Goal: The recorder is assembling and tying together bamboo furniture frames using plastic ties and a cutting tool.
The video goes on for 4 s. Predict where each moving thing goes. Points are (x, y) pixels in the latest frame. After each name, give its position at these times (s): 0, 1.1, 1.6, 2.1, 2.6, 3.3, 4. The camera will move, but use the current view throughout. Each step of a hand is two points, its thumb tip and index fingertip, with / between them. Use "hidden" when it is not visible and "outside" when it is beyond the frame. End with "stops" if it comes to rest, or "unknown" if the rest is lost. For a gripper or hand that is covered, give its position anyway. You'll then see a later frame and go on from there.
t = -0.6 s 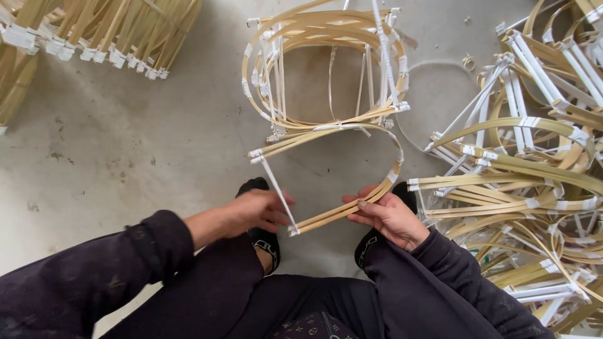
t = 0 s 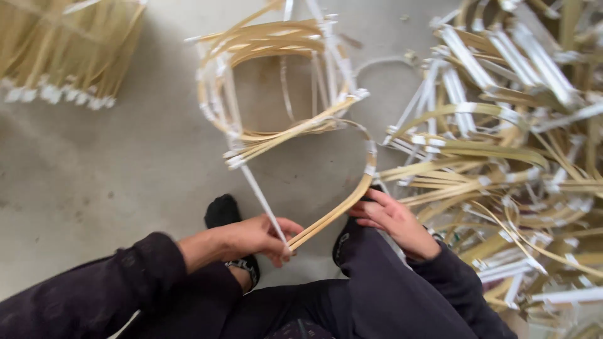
U-shaped bamboo frame bundle with white crossbar: (306, 181) (303, 139) (295, 165) (324, 173) (326, 177) (329, 180) (328, 171)
dark-bladed knife: hidden (376, 242) (376, 239) (376, 234) (354, 236) (328, 243) (322, 240)
left hand: (289, 251)/(304, 238) (293, 204)/(302, 187) (306, 227)/(312, 209) (309, 225)/(312, 207) (297, 215)/(307, 215) (298, 210)/(308, 212) (294, 212)/(302, 211)
right hand: (374, 206)/(362, 192) (386, 250)/(385, 241) (403, 313)/(405, 287) (366, 218)/(357, 201) (336, 212)/(329, 202) (315, 233)/(307, 226) (310, 227)/(305, 221)

